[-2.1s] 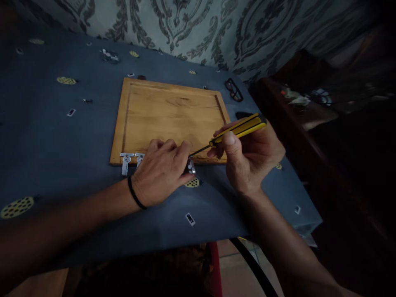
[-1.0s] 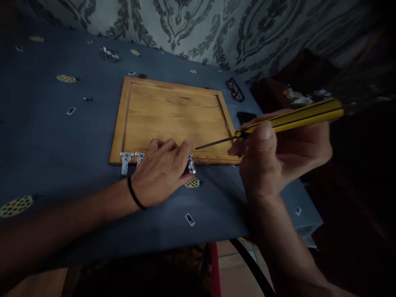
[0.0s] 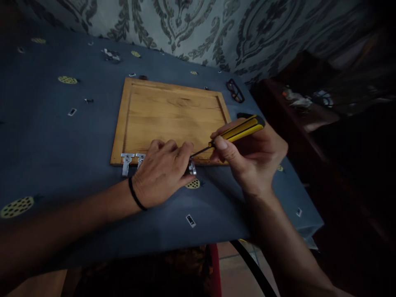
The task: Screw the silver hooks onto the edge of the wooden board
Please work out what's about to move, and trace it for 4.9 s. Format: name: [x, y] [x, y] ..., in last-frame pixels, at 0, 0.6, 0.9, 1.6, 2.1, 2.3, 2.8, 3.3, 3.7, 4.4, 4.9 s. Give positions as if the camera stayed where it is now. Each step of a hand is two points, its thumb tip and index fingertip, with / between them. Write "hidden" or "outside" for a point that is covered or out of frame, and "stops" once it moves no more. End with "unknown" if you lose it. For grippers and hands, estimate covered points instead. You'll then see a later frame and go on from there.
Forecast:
yellow and black screwdriver: [229, 135] [229, 136] [229, 137] [234, 136] [231, 135] [230, 134] [229, 141] [260, 129] [242, 134] [231, 137] [230, 140]
right hand: [208, 142]/[218, 140] [211, 142]/[220, 136] [205, 148]/[222, 141] [217, 135]/[224, 138] [215, 136]/[222, 136] [212, 140]/[220, 129] [207, 145]/[214, 153] [253, 127]/[237, 130] [229, 131]/[223, 135] [214, 138]/[213, 142] [207, 143]/[214, 142]

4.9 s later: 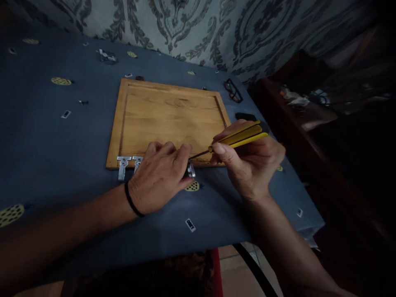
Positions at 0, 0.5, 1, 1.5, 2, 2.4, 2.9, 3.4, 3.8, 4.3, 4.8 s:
yellow and black screwdriver: [230, 142] [233, 148] [231, 141] [230, 141] [229, 140] [268, 127] [237, 136] [229, 144] [228, 143] [230, 139] [229, 139]
right hand: [205, 145]/[213, 144] [216, 150]/[208, 142] [210, 144]/[213, 154] [211, 145]/[212, 157] [206, 146]/[211, 147] [266, 121]/[242, 127] [223, 133]/[217, 143] [210, 147]/[211, 156] [208, 148]/[210, 158] [213, 143]/[212, 137] [213, 144]/[213, 134]

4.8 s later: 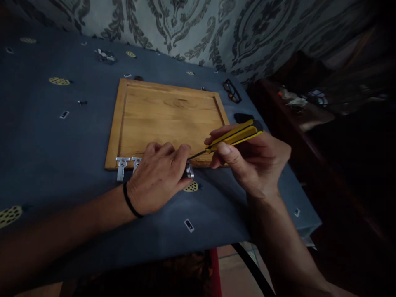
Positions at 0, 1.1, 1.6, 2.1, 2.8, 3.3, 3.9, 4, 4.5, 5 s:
yellow and black screwdriver: [227, 140] [235, 138] [232, 139] [231, 137] [229, 133] [231, 135] [231, 139] [233, 141] [229, 138] [233, 139]
right hand: [212, 146]/[211, 136] [222, 139]/[222, 132] [219, 140]/[220, 133] [219, 138]/[217, 132] [223, 130]/[218, 128] [221, 135]/[218, 130] [219, 143]/[220, 140] [216, 146]/[222, 143] [219, 145]/[219, 127] [219, 145]/[223, 139]

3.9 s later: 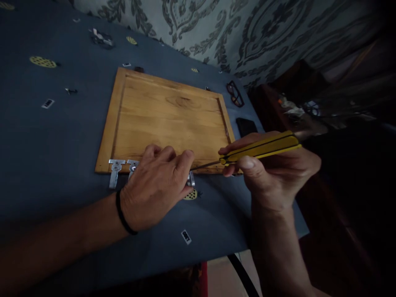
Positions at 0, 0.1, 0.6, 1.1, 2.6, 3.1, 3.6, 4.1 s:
yellow and black screwdriver: [247, 153] [249, 156] [246, 151] [251, 154] [245, 167] [246, 161] [245, 155] [246, 161]
right hand: [232, 156]/[232, 152] [229, 159]/[235, 155] [233, 158]/[233, 137] [233, 158]/[237, 151] [216, 173]/[223, 159] [215, 171]/[221, 164] [217, 162]/[223, 164] [220, 169]/[224, 159]

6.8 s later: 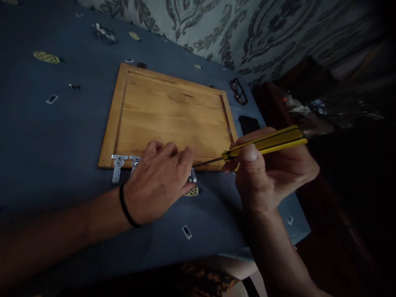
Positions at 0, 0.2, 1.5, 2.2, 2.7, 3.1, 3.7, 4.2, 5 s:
yellow and black screwdriver: [251, 148] [250, 149] [249, 159] [257, 152] [248, 155] [247, 157] [290, 153] [250, 152] [249, 158]
right hand: [240, 145]/[237, 153] [237, 146]/[234, 151] [225, 158]/[230, 154] [252, 149]/[242, 148] [238, 156]/[234, 155] [237, 164]/[232, 156] [303, 148]/[268, 151] [245, 147]/[240, 153] [230, 162]/[232, 155]

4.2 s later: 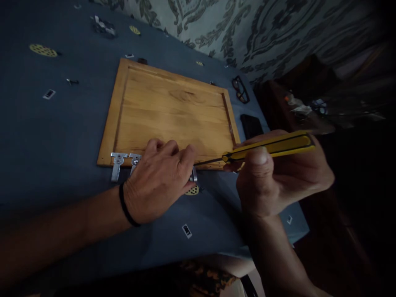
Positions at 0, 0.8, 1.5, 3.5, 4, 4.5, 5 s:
yellow and black screwdriver: [254, 151] [253, 157] [267, 153] [276, 154] [255, 149] [249, 147] [265, 142]
left hand: [188, 177]/[190, 158] [188, 177]/[190, 158] [189, 178]/[191, 156] [188, 176]/[192, 154] [187, 178]/[192, 158] [191, 178]/[197, 155] [220, 267]/[226, 246]
right hand: [249, 146]/[244, 152] [233, 161]/[236, 154] [260, 147]/[247, 152] [262, 154]/[247, 150] [238, 151]/[235, 148] [234, 148]/[233, 148] [257, 136]/[251, 143]

